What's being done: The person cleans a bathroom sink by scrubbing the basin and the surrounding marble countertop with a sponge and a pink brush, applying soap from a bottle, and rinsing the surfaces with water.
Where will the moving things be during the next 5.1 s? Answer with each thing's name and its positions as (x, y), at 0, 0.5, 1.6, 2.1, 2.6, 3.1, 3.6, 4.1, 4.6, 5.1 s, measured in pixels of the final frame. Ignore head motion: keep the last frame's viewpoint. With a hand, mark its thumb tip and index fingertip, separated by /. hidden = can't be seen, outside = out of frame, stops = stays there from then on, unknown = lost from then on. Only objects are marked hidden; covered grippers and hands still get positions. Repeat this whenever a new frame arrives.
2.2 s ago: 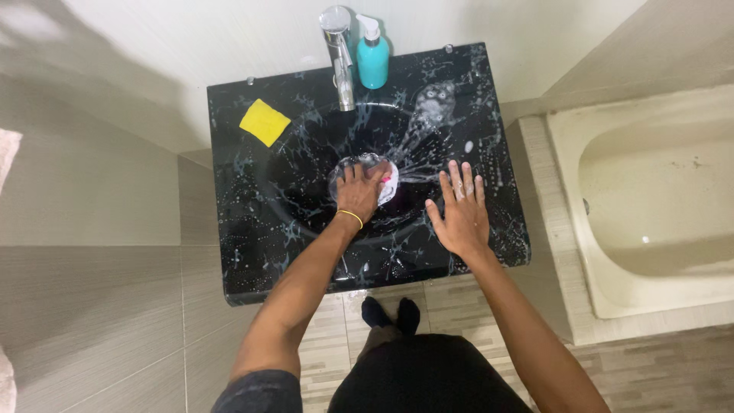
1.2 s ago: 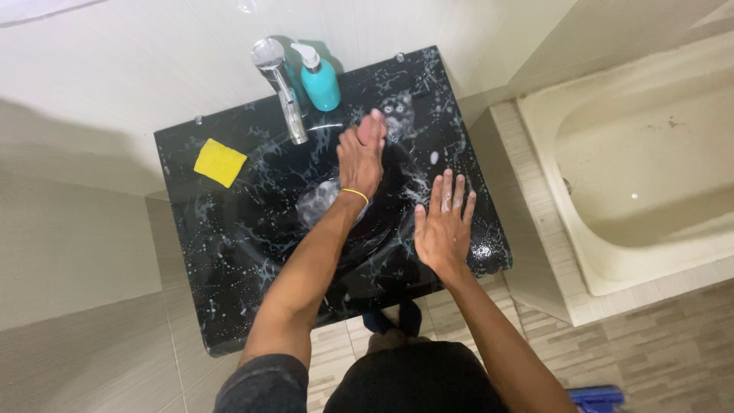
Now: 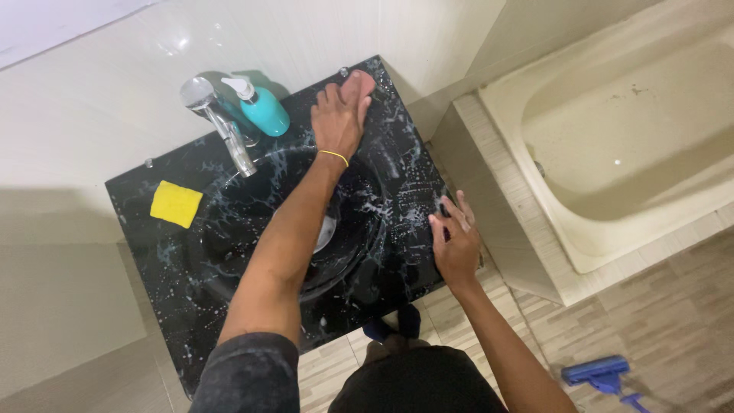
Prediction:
pink scrub brush: (357, 88) (365, 88) (438, 180) (438, 181) (418, 155) (373, 73) (329, 99) (332, 107) (318, 142) (376, 181)
yellow rubber band: (334, 156) (332, 156) (363, 206) (362, 202) (345, 185) (342, 145) (337, 178) (328, 188) (327, 218) (327, 253)
left hand: (375, 104)/(361, 78) (371, 109)/(371, 80) (431, 193)/(447, 177) (430, 188)/(437, 169) (410, 177)/(425, 159) (372, 97)/(378, 76) (344, 116)/(331, 98) (343, 123)/(337, 100) (334, 158)/(322, 135) (373, 209)/(368, 176)
right hand: (434, 218)/(435, 206) (452, 217)/(450, 208) (440, 215)/(447, 203) (442, 217)/(447, 204) (427, 210)/(438, 191) (406, 203)/(440, 169) (401, 199)/(436, 164) (403, 196)/(437, 162) (403, 196)/(436, 160) (410, 193)/(435, 162)

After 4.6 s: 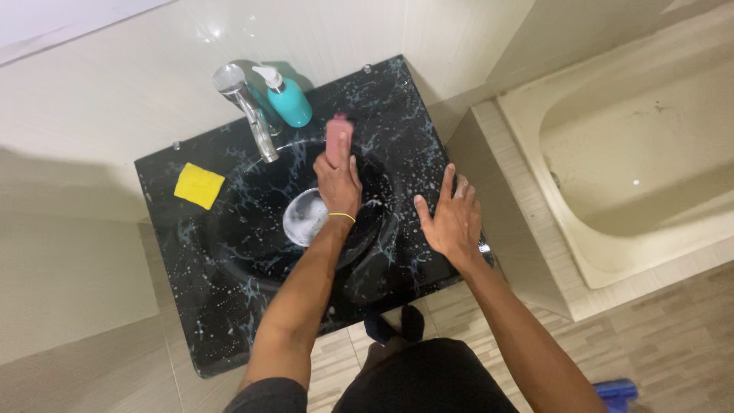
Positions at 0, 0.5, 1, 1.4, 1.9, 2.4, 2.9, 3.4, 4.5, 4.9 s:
pink scrub brush: (338, 140) (393, 183) (322, 181) (326, 227) (324, 211) (381, 209) (395, 199) (420, 246) (406, 121) (423, 120)
yellow rubber band: (341, 216) (338, 250) (306, 245) (282, 270) (293, 264) (345, 258) (355, 251) (349, 261) (378, 182) (375, 174)
left hand: (353, 157)/(342, 133) (387, 210)/(384, 177) (325, 201)/(307, 173) (321, 245)/(318, 212) (323, 229)/(316, 201) (393, 216)/(375, 206) (401, 206)/(388, 181) (422, 262)/(440, 235) (430, 146)/(408, 136) (430, 134)/(429, 112)
right hand: (418, 199)/(454, 166) (425, 197)/(453, 168) (413, 253)/(425, 215) (414, 250)/(426, 212) (413, 249)/(425, 213) (417, 248)/(428, 212) (430, 243)/(434, 218) (449, 244)/(462, 220) (456, 256)/(467, 225) (455, 261)/(461, 231)

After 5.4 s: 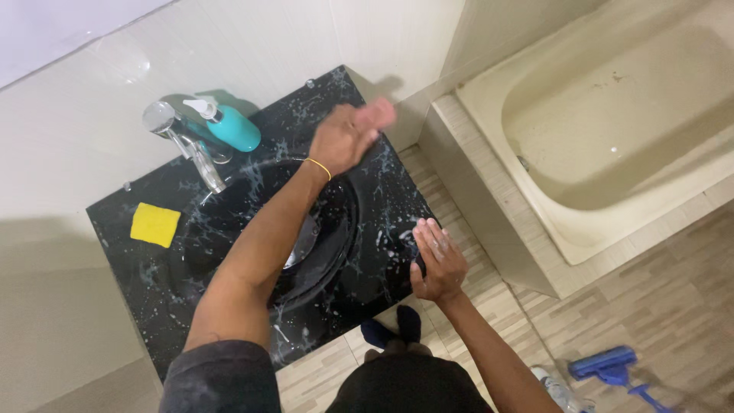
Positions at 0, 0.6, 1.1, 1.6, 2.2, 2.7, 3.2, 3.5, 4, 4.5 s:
pink scrub brush: (374, 117) (364, 118) (366, 147) (377, 164) (326, 116) (367, 162) (350, 147) (383, 167) (332, 164) (320, 174)
yellow rubber band: (319, 166) (324, 179) (323, 208) (320, 213) (305, 184) (319, 222) (332, 217) (338, 226) (332, 239) (315, 251)
left hand: (376, 130)/(372, 117) (370, 132)/(360, 112) (365, 158)/(359, 145) (379, 187)/(375, 176) (357, 145)/(337, 137) (352, 162)/(336, 157) (376, 171)/(363, 160) (381, 181)/(378, 155) (345, 178)/(324, 155) (326, 183)/(308, 167)
right hand: (414, 259)/(416, 229) (415, 255)/(416, 225) (414, 254)/(414, 224) (412, 255)/(413, 224) (411, 254)/(411, 220) (411, 252)/(412, 219) (406, 249)/(408, 219) (395, 224)/(402, 203) (346, 244)/(344, 238) (327, 253)/(329, 250)

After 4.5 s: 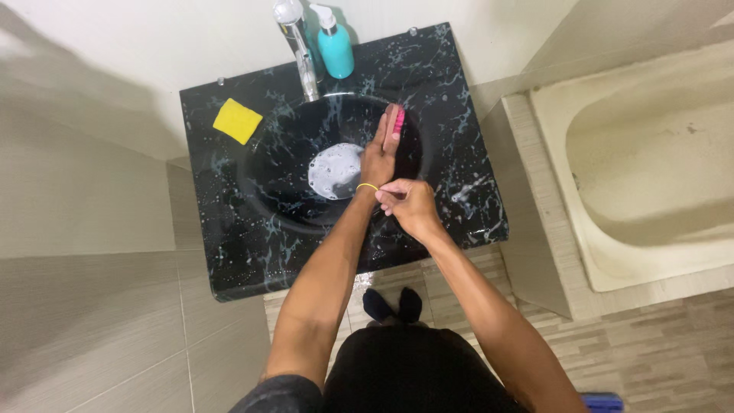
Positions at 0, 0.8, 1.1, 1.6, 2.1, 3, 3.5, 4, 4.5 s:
pink scrub brush: (393, 124) (372, 160) (385, 157) (368, 178) (320, 163) (327, 195) (324, 195) (345, 194) (325, 175)
yellow rubber band: (368, 187) (365, 195) (374, 185) (375, 191) (374, 185) (378, 188) (384, 190) (390, 192) (400, 190)
left hand: (396, 133)/(384, 114) (381, 186)/(364, 165) (379, 215)/(382, 187) (373, 157)/(375, 161) (329, 150)/(303, 146) (335, 183)/(312, 174) (332, 182)/(310, 174) (353, 195)/(342, 183) (325, 190)/(323, 162)
right hand: (379, 192)/(381, 191) (370, 164)/(383, 158) (385, 163)/(393, 142) (381, 188)/(376, 158) (371, 201)/(364, 184) (386, 185)/(387, 189) (395, 206)/(390, 196) (402, 196)/(406, 197) (407, 203)/(401, 191)

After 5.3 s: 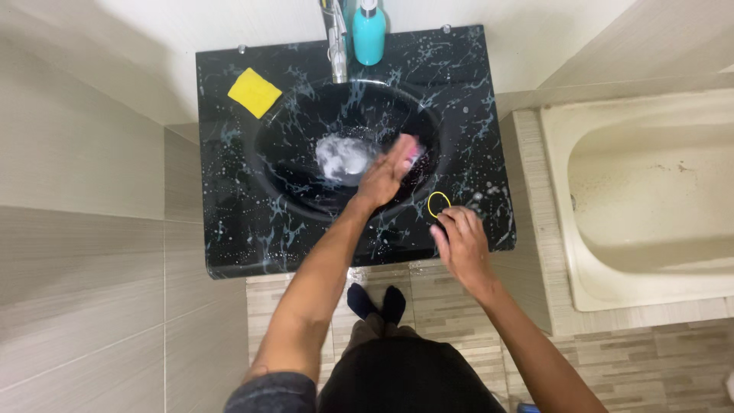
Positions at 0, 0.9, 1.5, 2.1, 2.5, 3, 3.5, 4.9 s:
pink scrub brush: (404, 151) (397, 139) (394, 155) (389, 151) (389, 150) (389, 149) (389, 149) (375, 118)
yellow rubber band: (439, 204) (453, 202) (332, 26) outside outside outside outside outside
left hand: (411, 161)/(404, 134) (400, 152)/(395, 134) (396, 164)/(388, 146) (391, 161)/(382, 144) (390, 160)/(380, 144) (391, 158)/(382, 144) (391, 160)/(381, 144) (379, 140)/(378, 106)
right hand: (436, 225)/(438, 216) (457, 196)/(460, 199) (336, 18)/(334, 12) outside outside outside outside (448, 219)/(457, 191)

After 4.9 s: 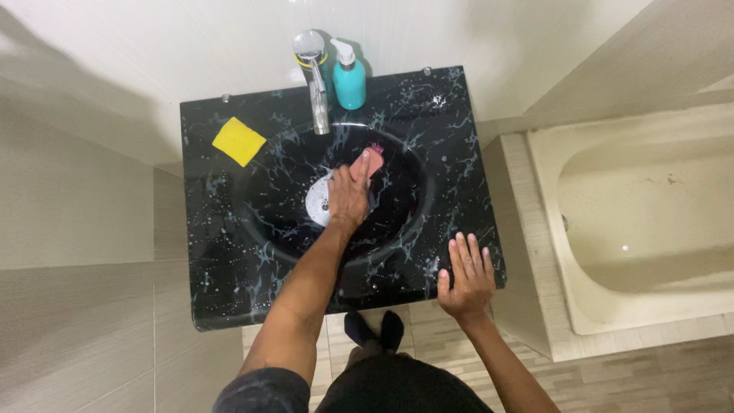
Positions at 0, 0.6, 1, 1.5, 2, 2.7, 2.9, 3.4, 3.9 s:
pink scrub brush: (366, 164) (340, 195) (355, 199) (380, 167) (412, 240) (480, 198) (445, 109) (492, 185) (486, 212)
left hand: (371, 184)/(368, 152) (334, 210)/(313, 192) (347, 215)/(333, 189) (392, 180)/(363, 169) (418, 256)/(427, 220) (479, 212)/(489, 201) (450, 126)/(447, 107) (493, 198)/(492, 182) (479, 225)/(500, 213)

